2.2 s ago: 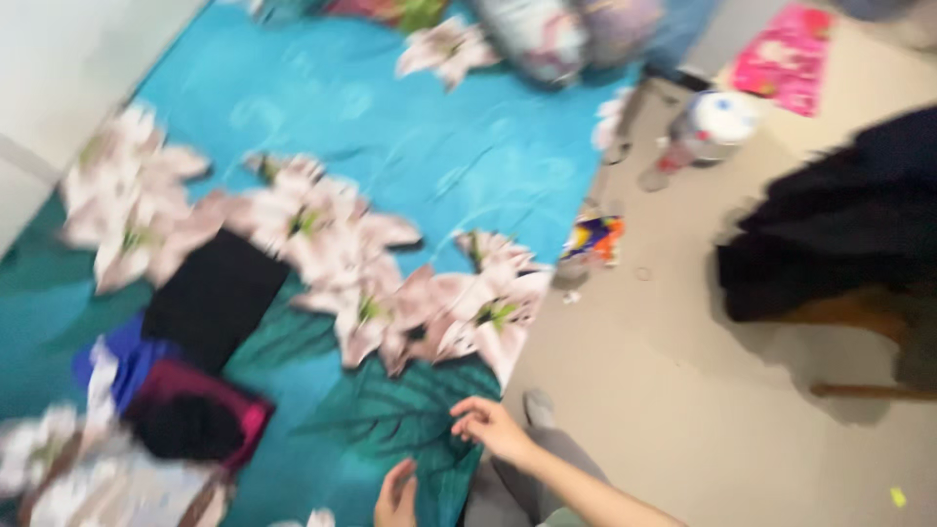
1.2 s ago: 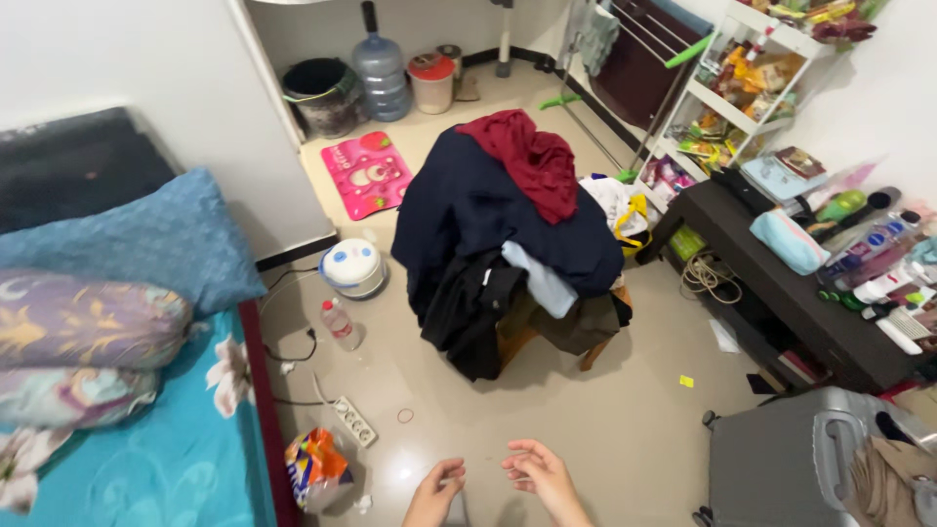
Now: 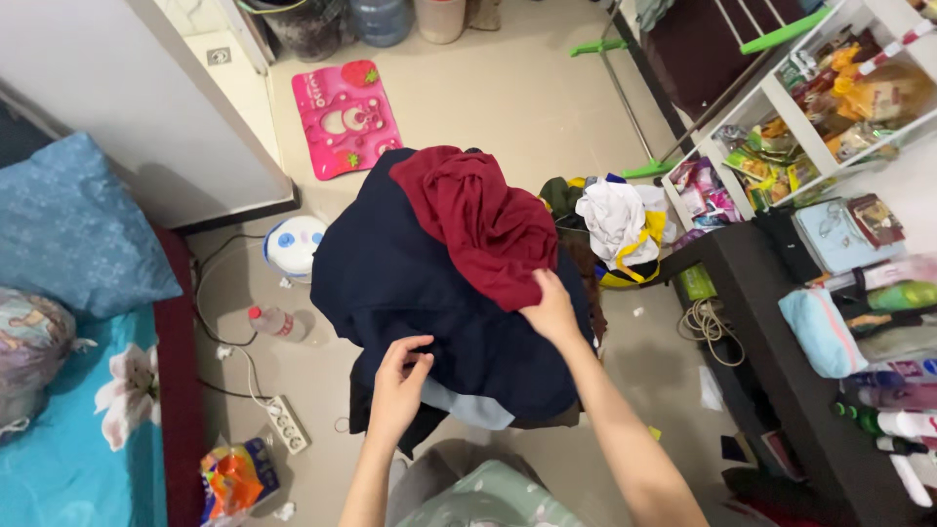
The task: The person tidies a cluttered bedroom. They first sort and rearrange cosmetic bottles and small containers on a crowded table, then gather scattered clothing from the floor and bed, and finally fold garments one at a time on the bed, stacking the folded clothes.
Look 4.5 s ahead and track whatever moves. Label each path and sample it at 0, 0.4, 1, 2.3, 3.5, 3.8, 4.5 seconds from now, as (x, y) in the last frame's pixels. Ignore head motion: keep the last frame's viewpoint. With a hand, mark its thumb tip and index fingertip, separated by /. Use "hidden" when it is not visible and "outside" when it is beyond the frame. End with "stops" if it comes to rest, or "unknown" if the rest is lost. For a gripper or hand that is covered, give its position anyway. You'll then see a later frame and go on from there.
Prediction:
dark red garment: (480, 222) (566, 228) (500, 444) (787, 452) (631, 203) (613, 200) (615, 193)
left hand: (431, 357)/(431, 342) (468, 349)/(459, 330) (454, 485)/(468, 432) (772, 439)/(723, 398) (602, 193)/(606, 199) (616, 213)/(602, 192) (615, 200)/(603, 185)
right hand: (517, 299)/(529, 267) (611, 301)/(632, 258) (551, 419)/(533, 367) (802, 489)/(822, 453) (649, 212)/(647, 192) (634, 220)/(627, 189) (647, 193)/(633, 172)

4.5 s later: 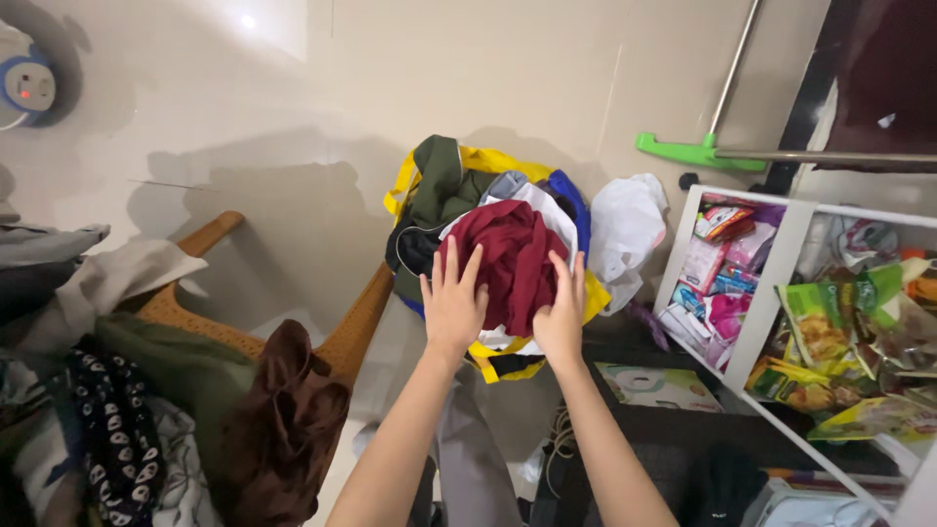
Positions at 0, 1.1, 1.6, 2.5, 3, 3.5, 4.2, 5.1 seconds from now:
dark red garment: (504, 263) (487, 297) stops
left hand: (483, 290)/(478, 247) outside outside unknown
right hand: (552, 308)/(552, 254) outside outside unknown

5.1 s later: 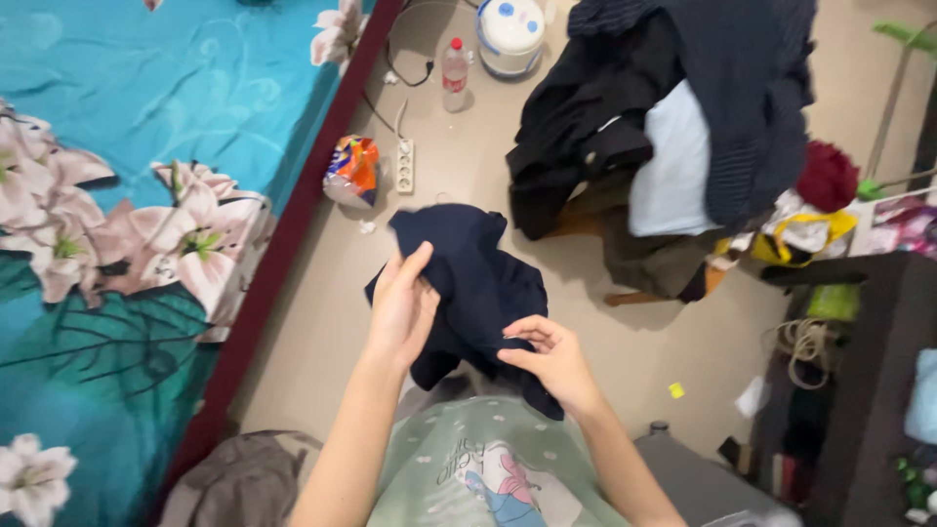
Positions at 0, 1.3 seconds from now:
navy blue garment: (468, 300) (362, 392)
left hand: (424, 254)/(421, 239) (346, 467)/(350, 454)
right hand: (503, 354)/(507, 332) (418, 359)/(423, 356)

